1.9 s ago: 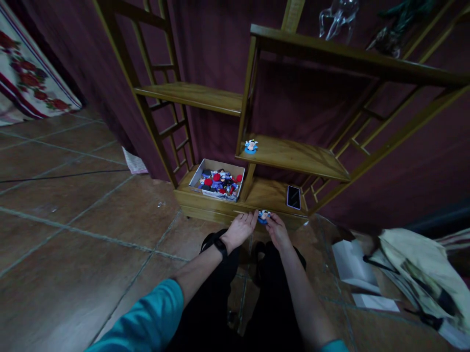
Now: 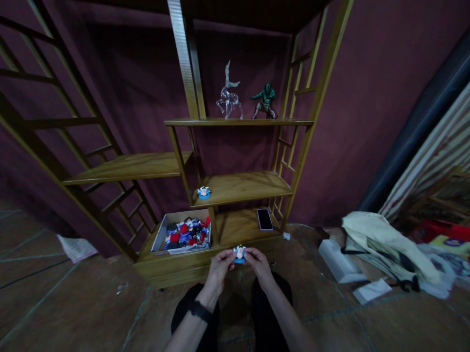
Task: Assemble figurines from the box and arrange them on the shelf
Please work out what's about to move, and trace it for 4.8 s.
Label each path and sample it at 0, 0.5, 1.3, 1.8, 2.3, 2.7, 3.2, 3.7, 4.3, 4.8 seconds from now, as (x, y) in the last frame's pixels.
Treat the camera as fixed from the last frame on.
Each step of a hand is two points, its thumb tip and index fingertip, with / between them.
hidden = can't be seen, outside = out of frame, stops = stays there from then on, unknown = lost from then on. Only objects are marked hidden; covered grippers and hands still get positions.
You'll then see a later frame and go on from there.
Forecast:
cartoon figurine on blue base: (239, 254) (251, 228) (251, 216) (247, 215) (247, 211) (257, 203) (265, 196) (277, 184) (282, 183) (282, 183)
left hand: (238, 254)/(237, 253) (250, 228)/(248, 228) (248, 218)/(247, 215) (248, 220)/(244, 212) (248, 215)/(245, 207) (260, 204)/(257, 200) (270, 197)/(268, 197) (279, 184)/(277, 182) stops
right hand: (247, 254)/(244, 252) (258, 229)/(256, 227) (258, 217)/(255, 212) (251, 219)/(250, 210) (253, 215)/(251, 206) (262, 205)/(260, 199) (271, 198)/(268, 194) (287, 197)/(285, 192) (277, 232)/(274, 229) (263, 244)/(259, 245)

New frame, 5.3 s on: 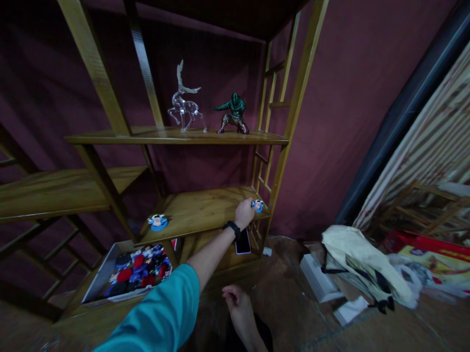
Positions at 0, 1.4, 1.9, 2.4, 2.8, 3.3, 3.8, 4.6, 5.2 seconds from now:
left hand: (258, 207)/(256, 205) (121, 273)/(122, 267) (109, 282)/(113, 276) (116, 272)/(121, 260) (120, 274)/(121, 262) (144, 262)/(145, 252) (137, 264)/(139, 258) (129, 269)/(130, 264) (137, 266)/(142, 261)
right hand: (229, 295)/(223, 293) (164, 291)/(163, 293) (142, 297)/(140, 300) (140, 302)/(136, 306) (147, 303)/(143, 305) (154, 299)/(148, 302) (159, 302)/(152, 305) (164, 306)/(158, 307) (162, 308)/(158, 308)

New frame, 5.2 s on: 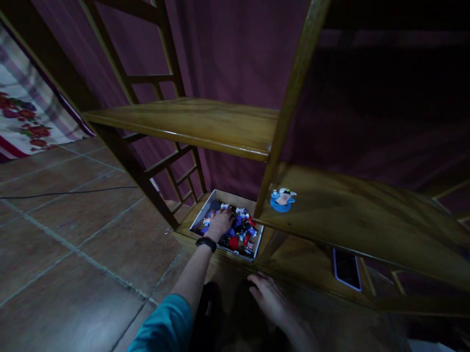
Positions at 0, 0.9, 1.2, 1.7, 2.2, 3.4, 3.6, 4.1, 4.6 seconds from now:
round blue figurine base: hidden hidden hidden (226, 208) (241, 245) (239, 262) stops
left hand: (230, 218)/(233, 216) (230, 222)/(237, 212) (232, 222)/(237, 214) (227, 211)/(224, 208) (238, 243)/(240, 243) unknown
right hand: (253, 290)/(246, 282) (255, 290)/(248, 281) (255, 291)/(248, 282) (251, 288)/(245, 277) (258, 250)/(248, 250) (245, 266)/(242, 262) (242, 269)/(239, 264) stops

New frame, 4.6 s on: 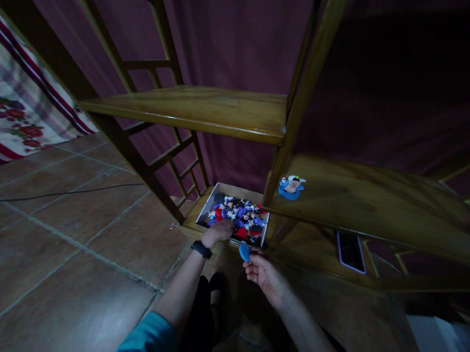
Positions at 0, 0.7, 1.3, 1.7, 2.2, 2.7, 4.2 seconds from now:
round blue figurine base: (245, 252) (246, 252) (244, 253) (249, 246) (248, 245) (255, 244) (251, 247)
small cartoon character figure: hidden hidden hidden hidden (218, 205) (242, 231) (249, 239)
right hand: (251, 257)/(247, 254) (253, 258)/(248, 255) (250, 257)/(247, 255) (255, 249)/(254, 250) (258, 245)/(258, 244) (256, 249)/(261, 236) (252, 244)/(252, 236)

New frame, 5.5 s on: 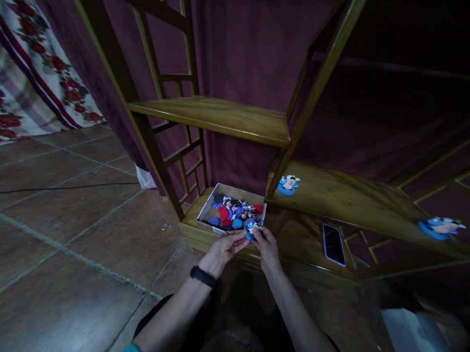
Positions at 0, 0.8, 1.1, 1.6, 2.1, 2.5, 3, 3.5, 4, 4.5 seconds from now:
round blue figurine base: (250, 235) (248, 236) (248, 233) (248, 233) (248, 237) (248, 234) (249, 235) (251, 239) (267, 290) (271, 312)
small cartoon character figure: (252, 225) (249, 228) (250, 226) (249, 226) (248, 231) (248, 227) (249, 228) (251, 231) (268, 279) (272, 298)
left hand: (247, 233)/(245, 231) (243, 235)/(241, 233) (244, 230)/(242, 229) (244, 231)/(243, 228) (244, 233)/(243, 231) (246, 233)/(244, 227) (249, 232)/(247, 229) (250, 233)/(252, 234) (262, 287)/(264, 276) (266, 307)/(262, 291)
right hand: (257, 229)/(255, 229) (250, 231)/(248, 229) (251, 231)/(250, 227) (252, 231)/(251, 225) (251, 235)/(247, 231) (249, 236)/(251, 224) (252, 236)/(252, 226) (259, 237)/(256, 230) (280, 289)/(272, 278) (284, 312)/(277, 296)

